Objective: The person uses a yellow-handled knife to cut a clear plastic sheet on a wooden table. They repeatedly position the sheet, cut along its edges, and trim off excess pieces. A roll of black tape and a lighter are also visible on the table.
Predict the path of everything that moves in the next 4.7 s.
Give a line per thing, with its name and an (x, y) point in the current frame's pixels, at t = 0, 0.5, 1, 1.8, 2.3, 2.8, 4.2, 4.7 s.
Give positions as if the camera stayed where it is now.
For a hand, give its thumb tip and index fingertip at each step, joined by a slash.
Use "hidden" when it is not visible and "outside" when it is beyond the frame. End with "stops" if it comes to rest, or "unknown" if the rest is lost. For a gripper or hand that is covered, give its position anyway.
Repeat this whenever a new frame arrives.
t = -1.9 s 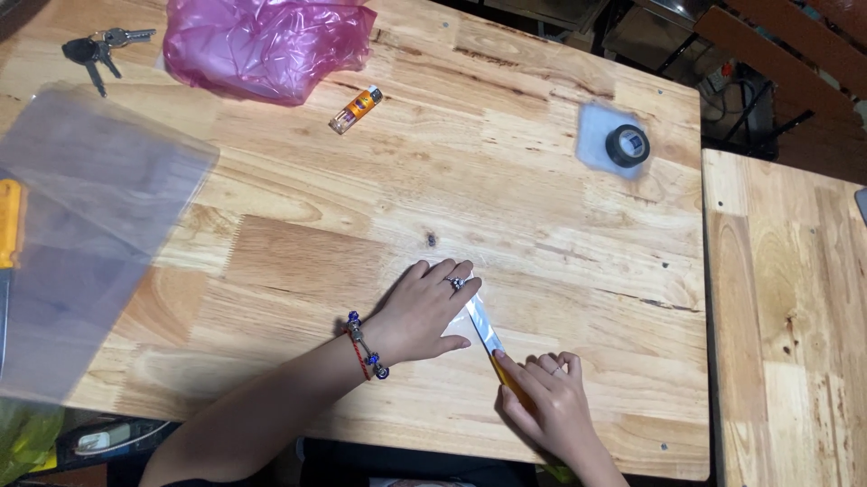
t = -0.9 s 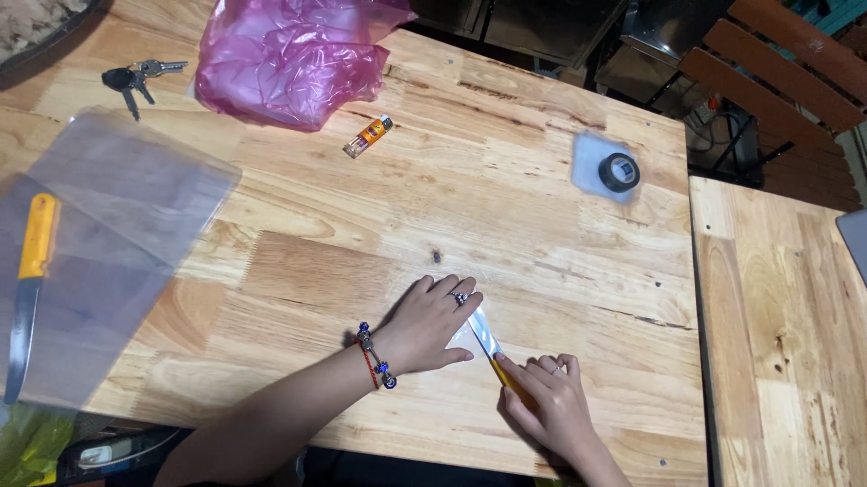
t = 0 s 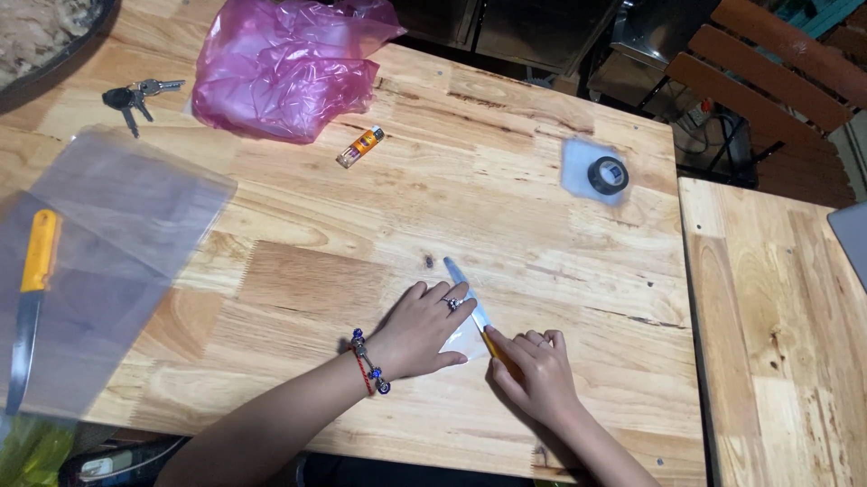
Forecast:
yellow-handled knife with rounded tip: (486, 333) (506, 264) (514, 265) stops
roll of black tape: (607, 174) (607, 174) (607, 174) (607, 174) (607, 174) (617, 179) (633, 201) (633, 201)
small clear plastic piece: (462, 334) (449, 330) (440, 328) (484, 285) (594, 206) hidden hidden hidden
left hand: (466, 361)/(472, 303) (453, 311)/(452, 298) (421, 258)/(429, 247) (472, 280)/(474, 278) (458, 275)/(463, 278) (679, 140)/(671, 142) unknown
right hand: (496, 358)/(488, 329) (504, 280)/(507, 254) (456, 317)/(466, 309) (494, 266)/(502, 250) (601, 201)/(609, 198) (602, 192)/(607, 180) (649, 171)/(661, 154) (665, 144)/(650, 126)

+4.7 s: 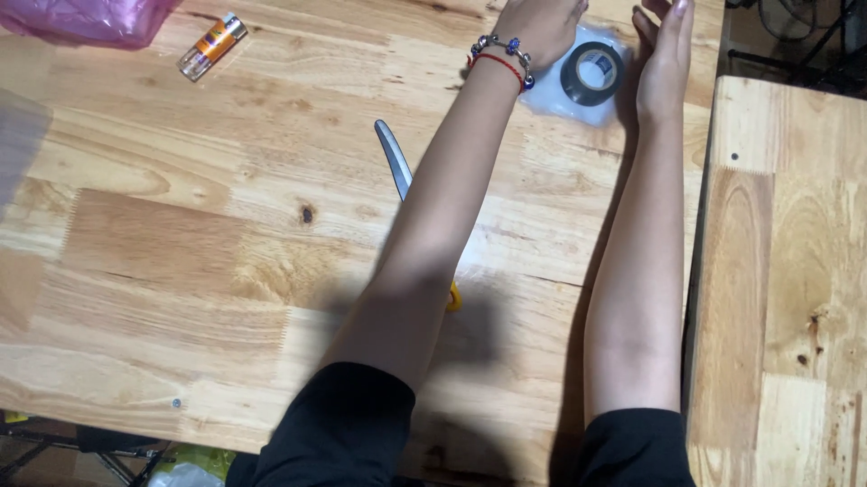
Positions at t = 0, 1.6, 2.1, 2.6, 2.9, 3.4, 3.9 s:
roll of black tape: (592, 73) (592, 73) (592, 73) (559, 115) (568, 111) (587, 117) (599, 114)
stack of small clear plastic squares: (572, 78) (572, 78) (572, 78) (572, 78) (572, 78) (559, 129) (559, 133)
right hand: (687, 10)/outside (634, 152)/(627, 151) (656, 154)/(645, 147) (570, 169)/(588, 133) (570, 170)/(582, 135) (578, 165)/(586, 150) (600, 158)/(605, 142)

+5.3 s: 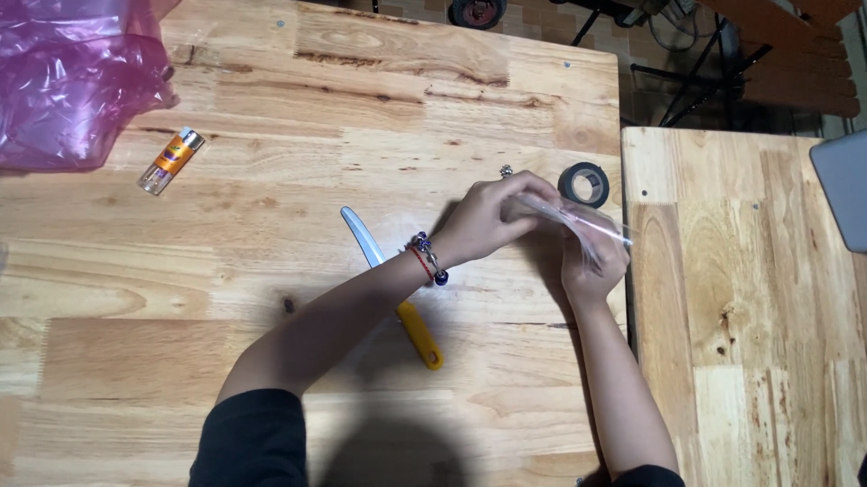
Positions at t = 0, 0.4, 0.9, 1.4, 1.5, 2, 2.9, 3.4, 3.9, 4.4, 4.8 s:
stack of small clear plastic squares: (566, 223) (553, 217) (534, 241) (516, 222) (516, 217) (530, 231) (541, 226) (571, 207) (543, 202) (537, 226) (536, 231)
left hand: (543, 222)/(556, 198) (542, 216)/(541, 132) (528, 219)/(533, 186) (509, 201)/(508, 174) (506, 199)/(507, 173) (523, 208)/(530, 187) (537, 219)/(533, 194) (567, 234)/(561, 197) (530, 203)/(523, 191) (549, 234)/(538, 203) (538, 229)/(529, 197)
right hand: (555, 219)/(563, 220) (560, 219)/(565, 215) (604, 216)/(580, 210) (669, 218)/(650, 203) (620, 241)/(599, 236) (565, 215)/(566, 218) (562, 209)/(571, 197) (600, 204)/(605, 202) (647, 206)/(593, 191) (547, 228)/(555, 213) (542, 229)/(552, 216)

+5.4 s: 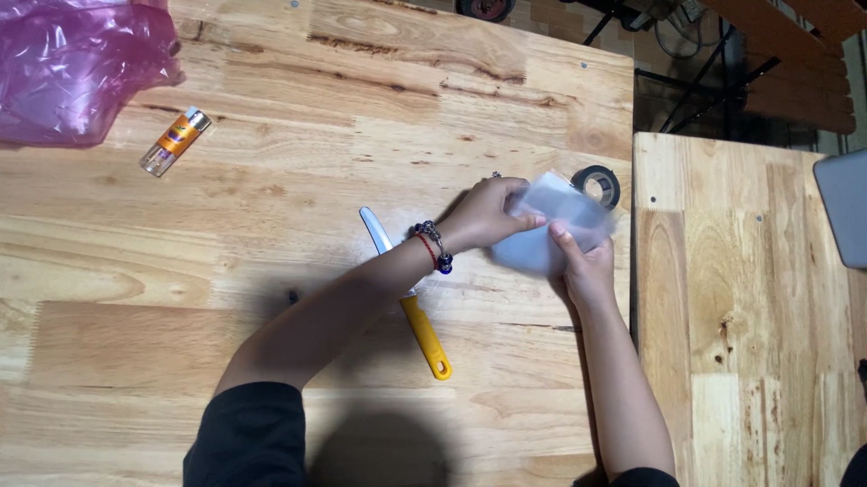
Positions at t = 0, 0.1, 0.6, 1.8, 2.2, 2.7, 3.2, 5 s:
roll of black tape: (596, 188) (596, 188) (604, 188) (534, 202) stops
stack of small clear plastic squares: (553, 225) (547, 222) (519, 198) stops
left hand: (539, 219)/(534, 199) (531, 211)/(525, 195) (503, 187)/(498, 175) (471, 174)/(475, 151) (466, 154)/(479, 153) (436, 109)/(444, 73) (1, 292)/outside outside
right hand: (555, 220)/(568, 218) (578, 218)/(582, 219) (584, 210)/(599, 204) (526, 231)/(535, 203) (606, 213)/(604, 186) (687, 214)/(655, 196) (656, 250)/(623, 236) (549, 288)/(522, 292)

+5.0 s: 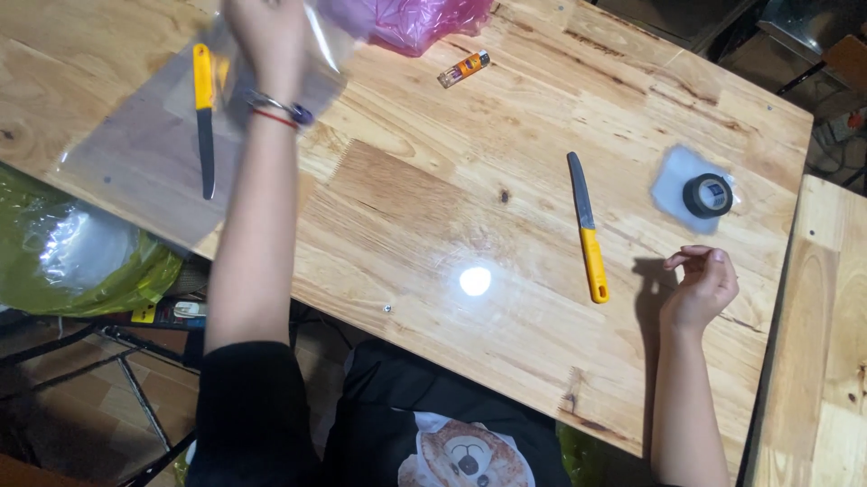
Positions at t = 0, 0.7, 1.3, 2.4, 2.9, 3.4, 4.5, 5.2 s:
yellow-handled knife with rounded tip: (587, 227) (589, 233) (609, 230) (608, 231) (608, 230) (637, 249) (574, 262) (562, 263)
large clear plastic sheet: (278, 68) (582, 200) (539, 188) (451, 165) (445, 164) (451, 166) (448, 171) (457, 188)
left hand: outside (551, 267)/(576, 217) (500, 207)/(533, 152) (499, 202)/(487, 157) (513, 237)/(521, 198) (511, 207)/(531, 199) (530, 256)/(540, 232) (539, 278)/(562, 250)
right hand: (716, 254)/(685, 255) (584, 271)/(606, 253) (604, 274)/(616, 246) (605, 277)/(612, 245) (604, 275)/(611, 242) (651, 295)/(642, 264) (587, 298)/(586, 270) (567, 280)/(572, 268)

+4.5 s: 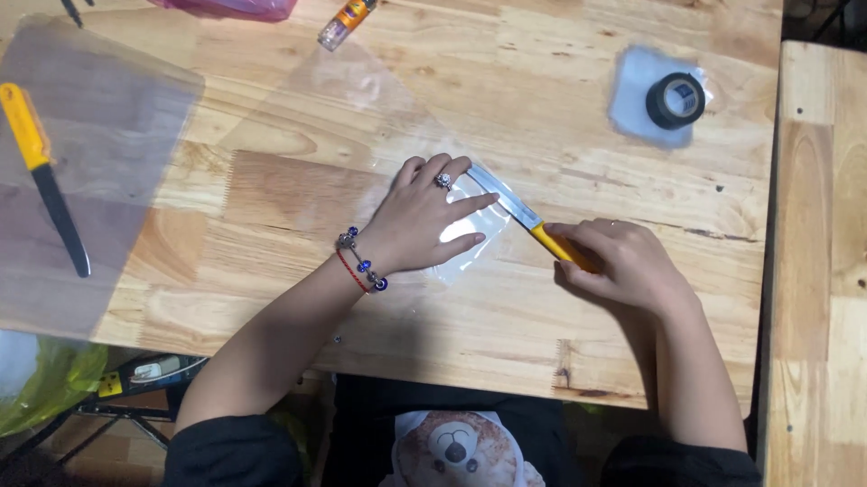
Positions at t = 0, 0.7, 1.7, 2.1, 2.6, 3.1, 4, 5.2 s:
yellow-handled knife with rounded tip: (536, 229) (524, 232) (541, 236) (553, 237) (541, 242) (539, 241) (540, 240) (540, 224)
large clear plastic sheet: (363, 162) (379, 180) (377, 187) (379, 187) (381, 196) (386, 201) (384, 205) (382, 210)
left hand: (483, 237)/(490, 202) (499, 260)/(520, 218) (496, 253)/(512, 207) (498, 254)/(511, 208) (486, 239)/(488, 180) (490, 250)/(496, 184) (491, 237)/(483, 172) (494, 233)/(478, 169)
right hand: (559, 266)/(552, 233) (533, 249)/(537, 234) (551, 251)/(557, 244) (562, 252)/(568, 242) (551, 255)/(557, 245) (549, 248)/(549, 239) (548, 256)/(562, 237) (546, 239)/(554, 224)

